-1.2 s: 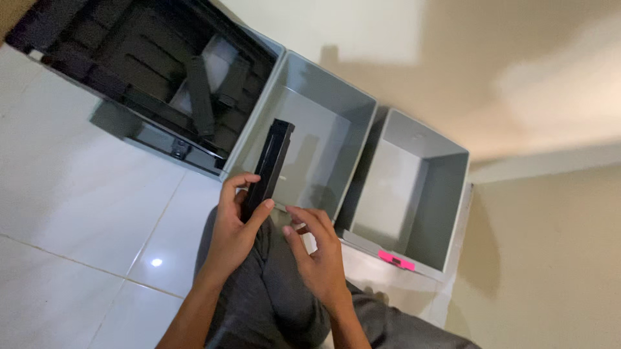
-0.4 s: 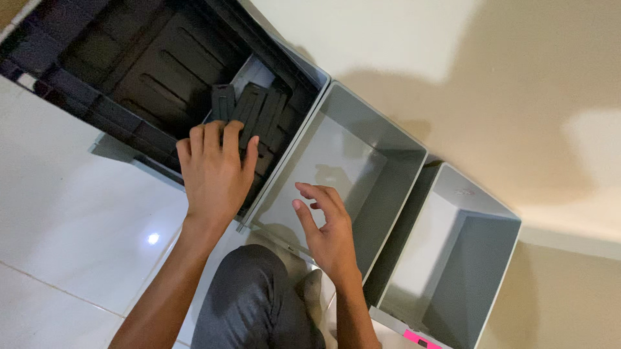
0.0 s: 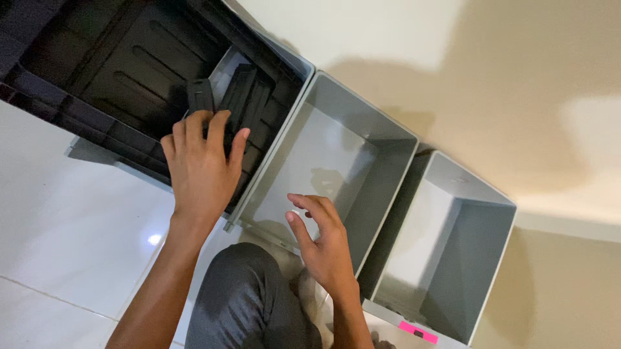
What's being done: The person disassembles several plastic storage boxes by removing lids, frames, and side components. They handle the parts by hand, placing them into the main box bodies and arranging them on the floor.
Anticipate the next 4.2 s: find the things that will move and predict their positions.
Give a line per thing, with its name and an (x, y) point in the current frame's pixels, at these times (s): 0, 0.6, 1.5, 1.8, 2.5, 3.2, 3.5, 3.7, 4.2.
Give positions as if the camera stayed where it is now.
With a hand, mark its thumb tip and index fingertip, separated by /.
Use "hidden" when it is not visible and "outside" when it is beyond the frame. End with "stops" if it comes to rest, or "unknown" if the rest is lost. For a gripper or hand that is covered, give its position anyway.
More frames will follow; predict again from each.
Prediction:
black plastic side post: (236, 100) (238, 118) stops
gray drawer with pink latch: (439, 250) (439, 250) (439, 250) (447, 249) (458, 249) (539, 290) (534, 290) (531, 297) (571, 327)
black rectangular plastic frame: (415, 247) (415, 247) (415, 247) (415, 247) (415, 247) (415, 247) (415, 247) (414, 240) (447, 265)
left hand: (244, 132)/(224, 114) (324, 240)/(317, 216) (375, 315)/(383, 295) (371, 310)/(380, 294) (388, 320)/(396, 307) (363, 306)/(372, 286) (350, 280)/(366, 258) (345, 272)/(361, 256) (367, 298)/(386, 286)
right hand: (289, 216)/(291, 197) (382, 287)/(386, 266) (413, 329)/(422, 312) (407, 327)/(416, 308) (422, 327)/(422, 315) outside outside outside outside

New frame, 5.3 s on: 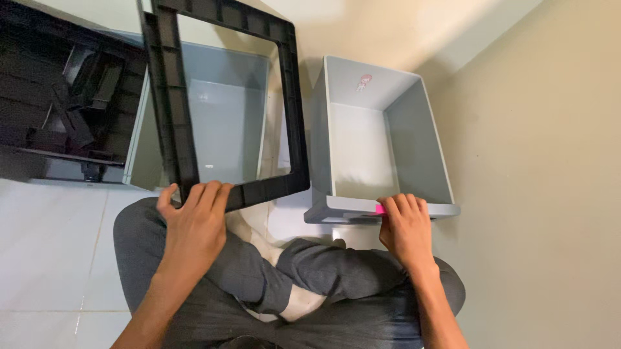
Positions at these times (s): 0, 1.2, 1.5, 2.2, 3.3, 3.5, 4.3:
gray drawer with pink latch: (375, 142) (330, 145) (327, 140) stops
black rectangular plastic frame: (233, 105) (150, 122) (192, 114) (294, 149) (302, 179) (302, 179) (279, 156)
left hand: (215, 213)/(226, 185) (213, 237)/(213, 207) (231, 236)/(231, 208) (270, 263)/(272, 233) (247, 218)/(234, 191) (247, 217)/(234, 189) (194, 192)/(186, 125)
right hand: (388, 215)/(381, 200) (333, 211)/(321, 202) (329, 214)/(325, 200) (374, 198)/(361, 203) (374, 221)/(364, 230) (375, 222)/(362, 227) (473, 172)/(410, 135)

